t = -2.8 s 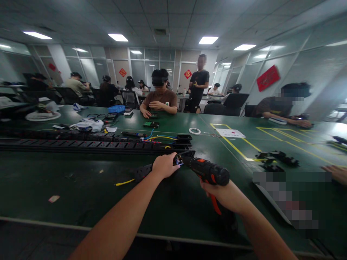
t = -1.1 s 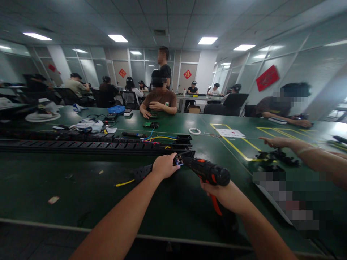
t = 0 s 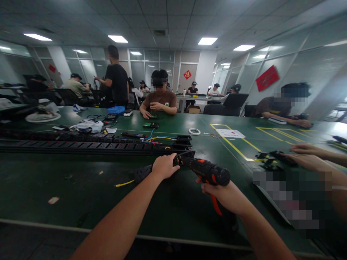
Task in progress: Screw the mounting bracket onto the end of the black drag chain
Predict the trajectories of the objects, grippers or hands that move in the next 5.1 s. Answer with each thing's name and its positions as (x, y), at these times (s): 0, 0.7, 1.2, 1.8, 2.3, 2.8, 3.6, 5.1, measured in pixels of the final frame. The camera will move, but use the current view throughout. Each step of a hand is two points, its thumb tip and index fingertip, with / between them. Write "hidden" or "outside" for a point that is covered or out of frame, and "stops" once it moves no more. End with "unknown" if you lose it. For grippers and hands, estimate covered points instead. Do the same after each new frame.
right hand: (203, 186)/(199, 181) (203, 185)/(201, 185) (202, 184)/(202, 184) (202, 184)/(203, 187) (203, 186)/(199, 182) (203, 186)/(200, 184) (202, 184)/(203, 187) (201, 185)/(202, 187)

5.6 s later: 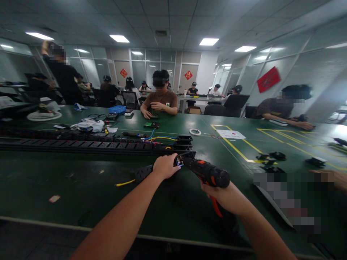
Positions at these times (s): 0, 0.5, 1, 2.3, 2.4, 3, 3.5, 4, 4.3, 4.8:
right hand: (202, 186)/(203, 188) (203, 187)/(199, 181) (203, 187)/(201, 186) (203, 188)/(200, 184) (203, 187)/(200, 184) (203, 187)/(200, 184) (203, 187)/(202, 187) (203, 187)/(203, 188) (202, 187)/(203, 188) (203, 187)/(200, 183)

